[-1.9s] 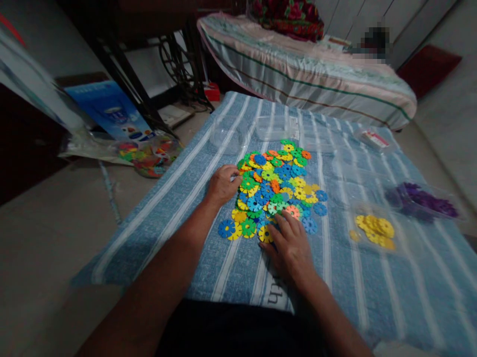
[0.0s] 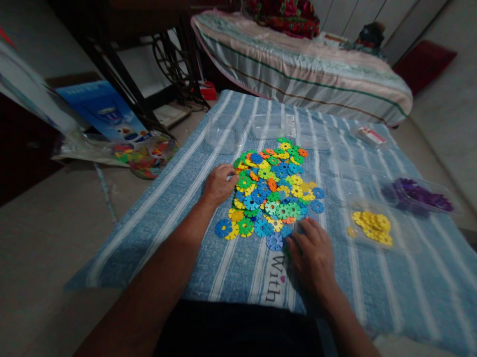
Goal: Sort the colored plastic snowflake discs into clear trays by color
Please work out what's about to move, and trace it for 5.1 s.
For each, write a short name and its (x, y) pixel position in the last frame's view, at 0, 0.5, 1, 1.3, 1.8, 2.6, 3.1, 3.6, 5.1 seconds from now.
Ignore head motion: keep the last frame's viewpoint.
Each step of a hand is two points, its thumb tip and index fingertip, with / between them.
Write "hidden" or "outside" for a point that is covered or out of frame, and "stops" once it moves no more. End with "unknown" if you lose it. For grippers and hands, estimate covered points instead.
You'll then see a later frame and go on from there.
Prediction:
yellow snowflake disc: (278, 225) (274, 228) (275, 221) (296, 224) hidden hidden hidden hidden hidden
green snowflake disc: hidden hidden hidden hidden (292, 250) (263, 244) (259, 253) (256, 258) (256, 258)
right hand: (290, 239)/(287, 237) (274, 228)/(273, 221) (277, 226)/(274, 225) (307, 225)/(302, 226) (325, 217)/(323, 216) (267, 251)/(262, 245) (269, 244)/(265, 238) (268, 246)/(264, 240) (286, 223)/(285, 221)

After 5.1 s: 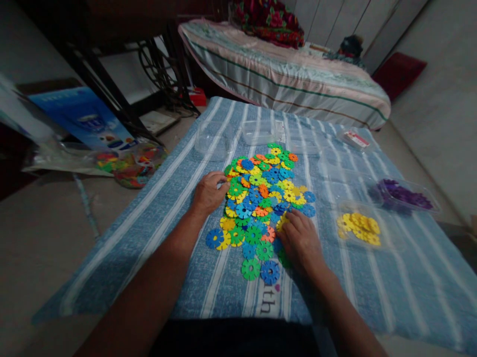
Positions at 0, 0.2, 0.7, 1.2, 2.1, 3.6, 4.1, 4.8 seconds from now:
yellow snowflake disc: (281, 222) (285, 218) (365, 205) hidden hidden hidden hidden hidden
right hand: (280, 230)/(279, 227) (287, 227)/(283, 226) (366, 208)/(363, 210) (286, 223)/(285, 219) (284, 219)/(286, 216) (366, 207)/(363, 209) (265, 229)/(265, 225) (267, 225)/(266, 221)

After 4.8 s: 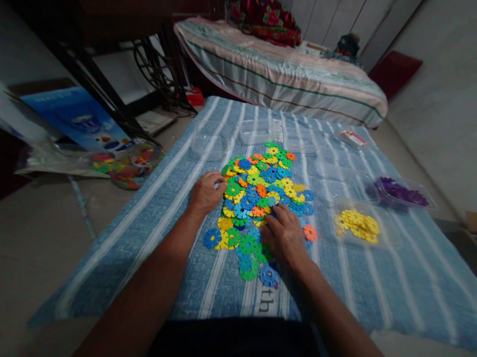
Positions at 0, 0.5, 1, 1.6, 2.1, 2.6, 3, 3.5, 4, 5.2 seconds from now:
yellow snowflake disc: hidden (257, 220) (257, 218) (262, 217) (268, 217) (303, 212) (344, 220) hidden hidden hidden
yellow snowflake disc: hidden hidden hidden hidden hidden hidden hidden hidden (307, 202) (336, 215)
right hand: (264, 225)/(263, 221) (262, 224)/(261, 218) (258, 223)/(262, 217) (264, 222)/(265, 225) (274, 220)/(271, 226) (313, 214)/(311, 217) (332, 211)/(332, 212) (270, 211)/(267, 211) (315, 208)/(311, 208) (284, 204)/(286, 203)

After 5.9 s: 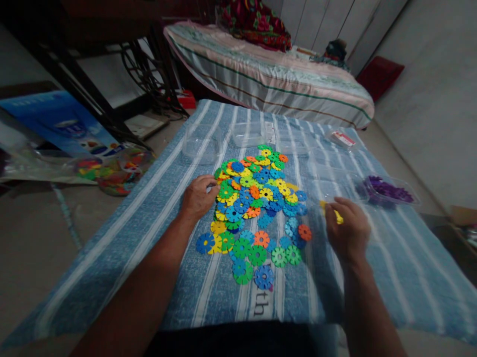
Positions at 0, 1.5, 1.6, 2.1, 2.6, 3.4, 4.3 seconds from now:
yellow snowflake disc: hidden (301, 204) (314, 203) hidden hidden hidden hidden
yellow snowflake disc: hidden hidden hidden hidden (287, 186) (353, 202) hidden
right hand: (331, 208)/(328, 209) (304, 205)/(301, 208) (321, 204)/(318, 208) (311, 203)/(307, 204) (286, 195)/(283, 198) (356, 206)/(354, 205) (289, 199)/(292, 202)

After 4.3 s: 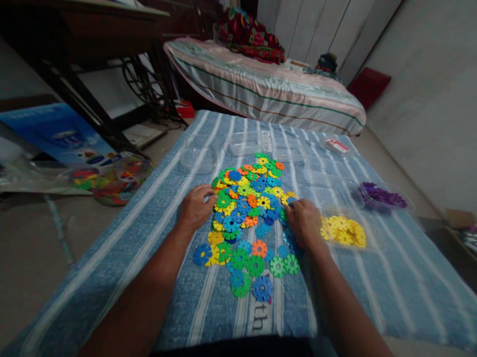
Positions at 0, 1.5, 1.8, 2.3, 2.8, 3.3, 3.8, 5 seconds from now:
yellow snowflake disc: (290, 201) (343, 205) hidden hidden hidden hidden hidden hidden
yellow snowflake disc: hidden (294, 197) (294, 197) (291, 198) (306, 198) (327, 198) hidden hidden
yellow snowflake disc: hidden hidden hidden hidden hidden (288, 199) (288, 200) (333, 201)
right hand: (287, 207)/(290, 210) (344, 203)/(342, 206) (296, 202)/(295, 200) (289, 203)/(293, 200) (290, 200)/(288, 204) (327, 202)/(325, 204) (293, 201)/(291, 199) (330, 202)/(328, 200)

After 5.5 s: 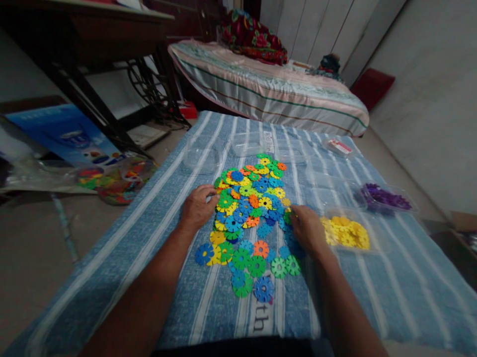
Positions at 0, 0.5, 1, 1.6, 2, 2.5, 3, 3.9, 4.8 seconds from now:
right hand: (293, 215)/(288, 209) (289, 216)/(288, 214) (292, 214)/(290, 214) (288, 214)/(290, 215) (289, 214)/(291, 217) (294, 209)/(292, 217) (350, 207)/(346, 210) (274, 218)/(272, 219) (268, 214)/(269, 212)

